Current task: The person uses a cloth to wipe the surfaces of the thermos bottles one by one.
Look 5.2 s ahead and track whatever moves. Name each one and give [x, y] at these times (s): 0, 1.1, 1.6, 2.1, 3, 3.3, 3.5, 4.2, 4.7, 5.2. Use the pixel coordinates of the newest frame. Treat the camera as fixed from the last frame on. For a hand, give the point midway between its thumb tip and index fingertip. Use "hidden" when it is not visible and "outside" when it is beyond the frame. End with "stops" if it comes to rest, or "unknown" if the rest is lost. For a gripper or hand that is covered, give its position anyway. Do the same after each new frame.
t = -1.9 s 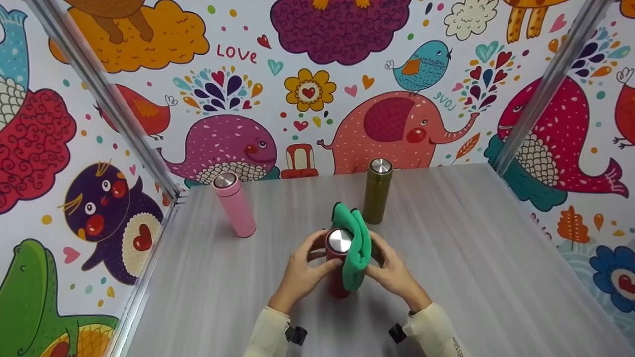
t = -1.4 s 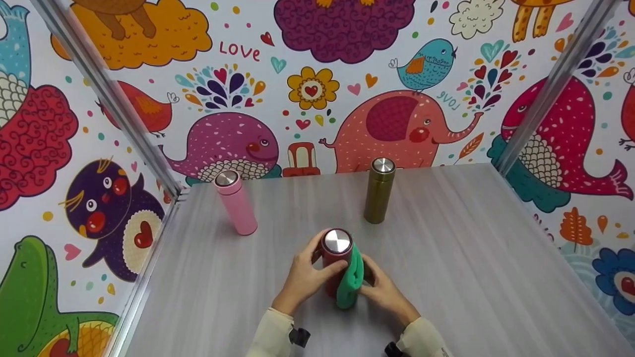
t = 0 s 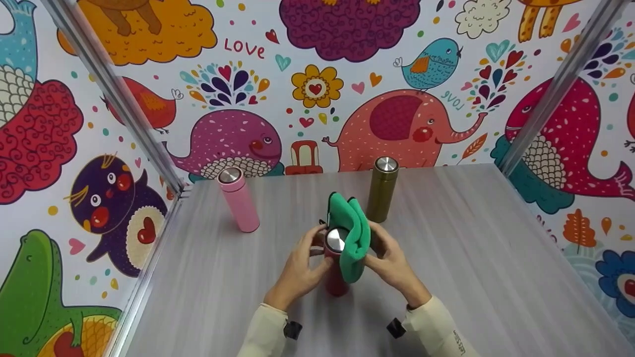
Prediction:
red thermos bottle: [336, 266] [332, 266] [331, 265] [331, 266] [332, 264] [332, 265] [332, 265] [332, 266] [330, 267] [331, 280]
green cloth: [354, 235] [349, 277] [351, 256] [351, 236] [350, 271] [350, 275] [350, 273] [354, 241] [357, 244] [348, 248]
right hand: [356, 242] [348, 273] [349, 258] [352, 242] [349, 267] [349, 269] [350, 265] [359, 245] [355, 255] [333, 267]

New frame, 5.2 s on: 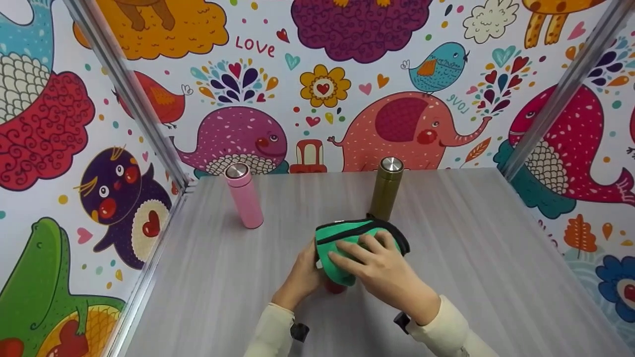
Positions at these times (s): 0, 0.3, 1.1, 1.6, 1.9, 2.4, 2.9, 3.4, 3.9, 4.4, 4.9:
red thermos bottle: [335, 276] [334, 275] [336, 274] [335, 277] [336, 272] [336, 265] [333, 259] [320, 244] [313, 237] [311, 232] [310, 231]
green cloth: [353, 244] [346, 241] [362, 246] [345, 242] [350, 240] [363, 243] [371, 249] [390, 238] [397, 233] [382, 240] [379, 254]
left hand: [336, 253] [334, 256] [334, 249] [334, 256] [337, 249] [336, 247] [327, 248] [290, 242] [275, 236] stops
right hand: [338, 263] [333, 255] [347, 266] [332, 256] [343, 246] [356, 254] [379, 248] [402, 239] [411, 234] [388, 242] [388, 255]

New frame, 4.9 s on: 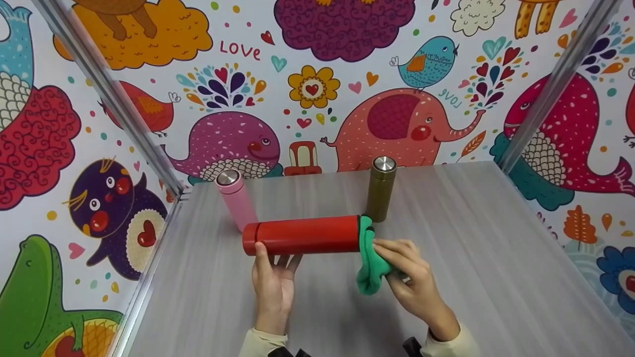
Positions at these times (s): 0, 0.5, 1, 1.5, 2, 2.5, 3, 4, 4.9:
red thermos bottle: [303, 236] [305, 241] [301, 236] [306, 243] [307, 245] [306, 245] [306, 245] [304, 242] [300, 182]
green cloth: [371, 259] [373, 243] [370, 258] [374, 246] [377, 250] [373, 265] [377, 248] [378, 259] [402, 254]
right hand: [380, 259] [381, 244] [378, 259] [383, 246] [378, 249] [379, 265] [381, 248] [385, 261] [409, 255]

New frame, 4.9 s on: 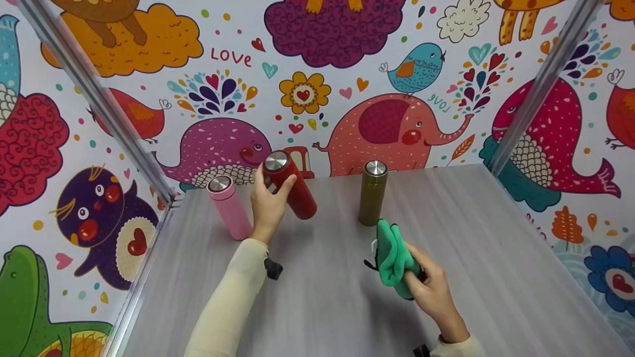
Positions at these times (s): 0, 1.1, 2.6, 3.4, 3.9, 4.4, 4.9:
red thermos bottle: [292, 187] [299, 206] stops
olive green thermos bottle: [372, 194] [372, 194] [372, 194] [372, 194] [373, 194] [358, 219] [337, 265]
green cloth: [394, 258] [395, 265] [396, 267] [399, 268] [407, 271] [408, 272] [392, 269]
left hand: [279, 173] [292, 191] [303, 273] [363, 166] [376, 175] [358, 200] [336, 247]
right hand: [401, 258] [402, 266] [403, 267] [407, 267] [413, 272] [413, 272] [399, 270]

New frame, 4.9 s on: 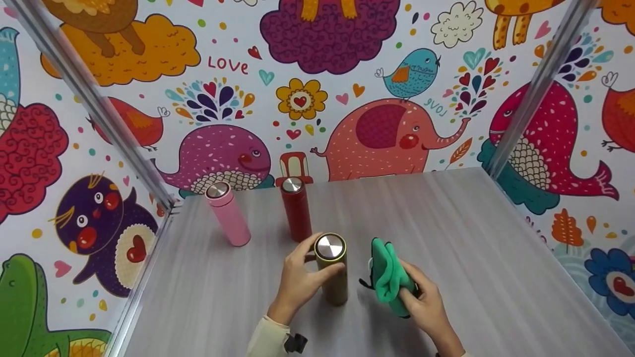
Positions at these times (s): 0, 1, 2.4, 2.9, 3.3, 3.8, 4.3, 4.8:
green cloth: [389, 275] [363, 250] [347, 287] [348, 261] [348, 246] [347, 260] [344, 282] [347, 267]
left hand: [332, 253] [332, 259] [327, 260] [323, 260] [320, 259] [328, 259] [323, 259] [322, 261]
right hand: [396, 275] [369, 253] [346, 280] [347, 264] [348, 254] [343, 266] [343, 278] [345, 268]

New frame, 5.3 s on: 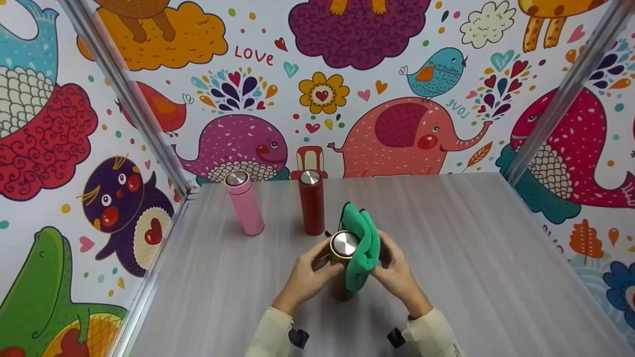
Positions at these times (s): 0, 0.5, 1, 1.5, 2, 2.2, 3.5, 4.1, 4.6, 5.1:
green cloth: [364, 244] [363, 255] [359, 276] [360, 270] [366, 247] [368, 243] [359, 280] [364, 252] [359, 255] [357, 280]
right hand: [362, 250] [361, 261] [357, 275] [360, 269] [366, 252] [367, 251] [358, 276] [362, 256] [356, 260] [357, 274]

